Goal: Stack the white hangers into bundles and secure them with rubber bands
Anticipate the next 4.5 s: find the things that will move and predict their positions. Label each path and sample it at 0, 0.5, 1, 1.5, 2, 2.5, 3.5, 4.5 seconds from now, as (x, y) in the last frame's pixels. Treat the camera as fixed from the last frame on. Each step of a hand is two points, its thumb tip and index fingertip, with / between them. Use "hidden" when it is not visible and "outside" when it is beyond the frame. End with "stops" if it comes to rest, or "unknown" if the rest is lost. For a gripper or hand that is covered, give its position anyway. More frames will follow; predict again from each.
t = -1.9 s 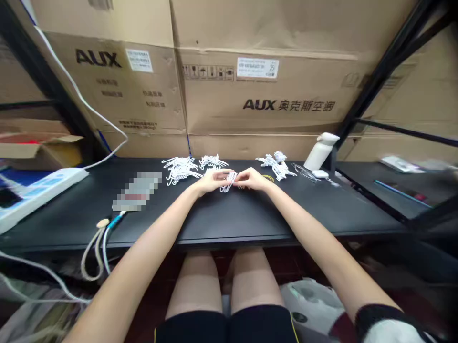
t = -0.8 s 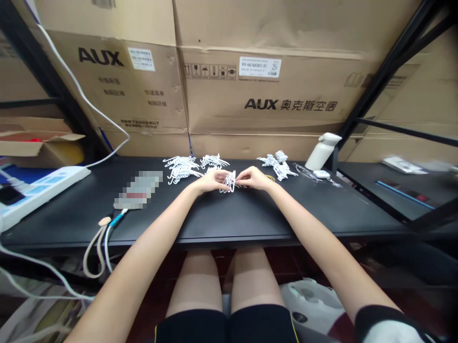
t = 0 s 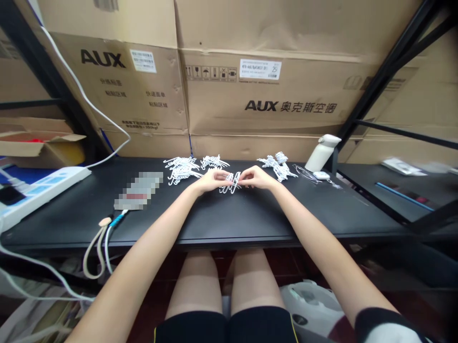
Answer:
stack of small white hangers: (229, 183) (228, 183) (228, 183) (228, 184) (228, 184) (229, 185) (228, 186) (206, 162)
left hand: (233, 185)/(235, 179) (235, 185)/(238, 183) (236, 185)/(239, 183) (237, 187)/(241, 181) (233, 196)/(237, 178) (221, 195)/(228, 180) (229, 197)/(235, 185) (215, 161)/(218, 161)
right hand: (238, 185)/(239, 185) (233, 186)/(235, 185) (233, 185)/(235, 186) (233, 187)/(236, 187) (238, 189)/(237, 187) (238, 190)/(238, 189) (238, 192)/(238, 191) (232, 175)/(233, 171)

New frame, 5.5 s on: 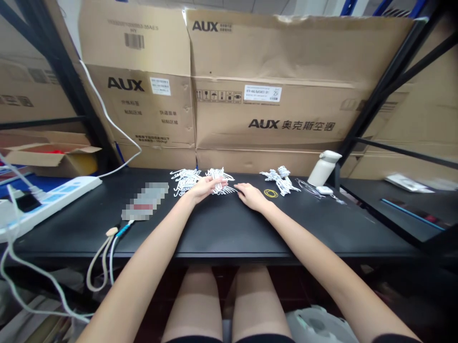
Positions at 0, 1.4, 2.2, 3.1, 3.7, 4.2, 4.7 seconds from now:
stack of small white hangers: (217, 187) (223, 190) (226, 193) (226, 197) (226, 199) (228, 195) (218, 182)
small white plastic hanger: (230, 190) (238, 182) (232, 191) hidden hidden hidden hidden
left hand: (224, 179)/(226, 181) (231, 191)/(233, 189) (234, 195)/(234, 195) (236, 189)/(237, 195) (238, 186)/(238, 196) (240, 185)/(234, 194) (220, 169)/(223, 179)
right hand: (239, 192)/(234, 187) (242, 188)/(242, 188) (237, 195)/(237, 196) (233, 196)/(231, 196) (231, 196)/(234, 200) (232, 194)/(233, 198) (233, 194)/(233, 179)

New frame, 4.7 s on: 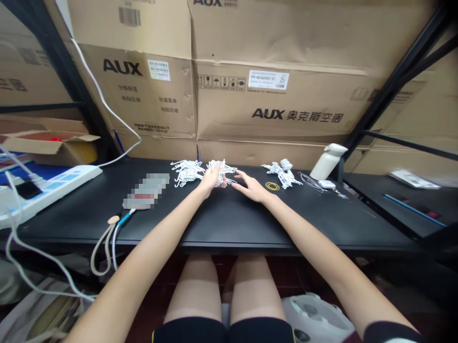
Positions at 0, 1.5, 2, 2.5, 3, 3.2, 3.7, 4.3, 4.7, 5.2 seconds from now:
stack of small white hangers: (218, 173) (224, 182) (225, 181) (226, 182) (226, 187) (226, 187) (227, 186) (227, 184) (225, 184) (214, 172)
small white plastic hanger: (230, 182) (244, 177) (237, 173) (229, 179) hidden hidden hidden hidden hidden hidden
left hand: (220, 160)/(224, 170) (229, 168)/(228, 176) (232, 172)/(230, 177) (232, 171)/(231, 179) (239, 180)/(235, 187) (239, 180)/(236, 187) (237, 176)/(235, 187) (241, 181)/(234, 186) (239, 180)/(232, 186) (221, 163)/(222, 167)
right hand: (234, 186)/(234, 170) (252, 180)/(250, 181) (243, 177)/(242, 179) (237, 181)/(236, 183) (234, 185)/(232, 186) (234, 187)/(232, 188) (232, 188)/(234, 189) (234, 188)/(232, 188) (232, 185)/(230, 187) (231, 191)/(227, 179)

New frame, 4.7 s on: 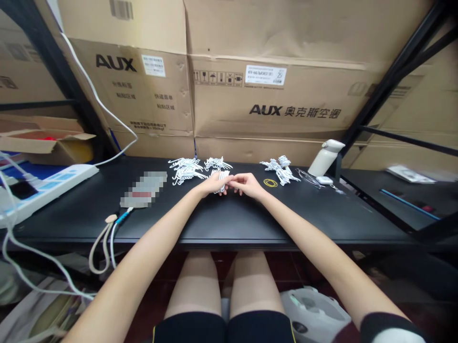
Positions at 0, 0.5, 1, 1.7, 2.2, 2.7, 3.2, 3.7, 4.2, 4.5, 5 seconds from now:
stack of small white hangers: (223, 182) (212, 169) (216, 174) (222, 179) (223, 180) (224, 180) (224, 180) (223, 184) stops
small white plastic hanger: hidden (223, 177) (230, 178) (238, 174) (236, 173) (234, 172) (227, 178) hidden hidden hidden hidden
left hand: (236, 177)/(230, 184) (219, 160)/(220, 165) (223, 167)/(221, 172) (231, 174)/(225, 180) (233, 175)/(226, 180) (233, 175)/(226, 180) (233, 172)/(229, 183) stops
right hand: (229, 182)/(228, 184) (229, 188)/(225, 176) (240, 187)/(237, 185) (248, 180)/(245, 181) (243, 179)/(242, 179) (241, 177)/(241, 178) (236, 183)/(233, 183) (234, 182)/(234, 183) (232, 183)/(235, 187) (232, 184)/(235, 186) (228, 183)/(233, 191)

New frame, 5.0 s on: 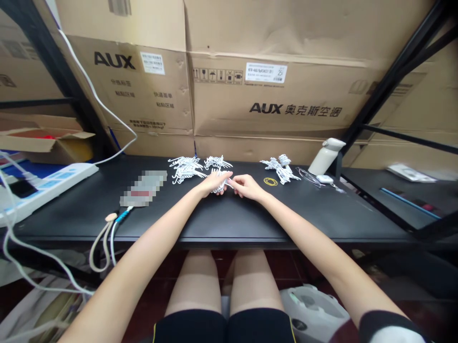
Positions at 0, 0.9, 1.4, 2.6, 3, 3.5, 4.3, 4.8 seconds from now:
stack of small white hangers: (222, 183) (221, 183) (214, 168) (209, 171) (211, 172) stops
small white plastic hanger: hidden hidden hidden (221, 177) (224, 176) (227, 178) (232, 178) (243, 163)
left hand: (234, 173)/(229, 184) (235, 175)/(232, 184) (220, 161)/(221, 168) (213, 158)/(215, 162) (217, 161)/(219, 166) (222, 164)/(223, 171) (223, 166)/(221, 172) (223, 168)/(219, 171)
right hand: (228, 182)/(233, 190) (226, 182)/(233, 194) (232, 174)/(231, 180) (226, 193)/(226, 178) (231, 191)/(231, 177) (234, 185)/(231, 182) (241, 179)/(241, 176) (251, 167)/(254, 165)

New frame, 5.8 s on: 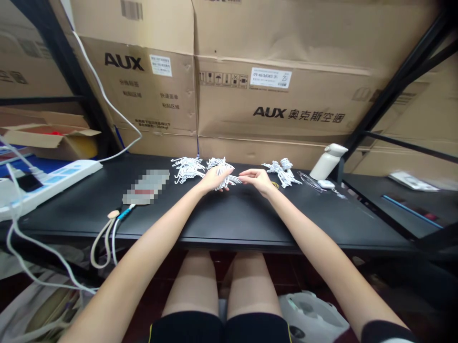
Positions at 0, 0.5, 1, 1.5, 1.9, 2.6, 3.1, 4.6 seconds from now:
stack of small white hangers: (224, 178) (223, 180) (224, 182) (225, 186) (224, 186) (225, 186) (209, 171) (221, 179)
small white plastic hanger: hidden hidden hidden hidden hidden hidden (219, 180) (240, 180)
left hand: (235, 170)/(232, 174) (234, 172)/(232, 177) (238, 176)/(233, 179) (241, 180)/(235, 186) (240, 184)/(235, 192) (238, 182)/(233, 188) (212, 159)/(214, 164) (231, 173)/(226, 176)
right hand: (239, 179)/(239, 176) (238, 178)/(238, 176) (231, 180)/(231, 193) (230, 186)/(235, 197) (228, 188)/(233, 199) (229, 189)/(228, 199) (227, 191)/(223, 180) (245, 183)/(243, 180)

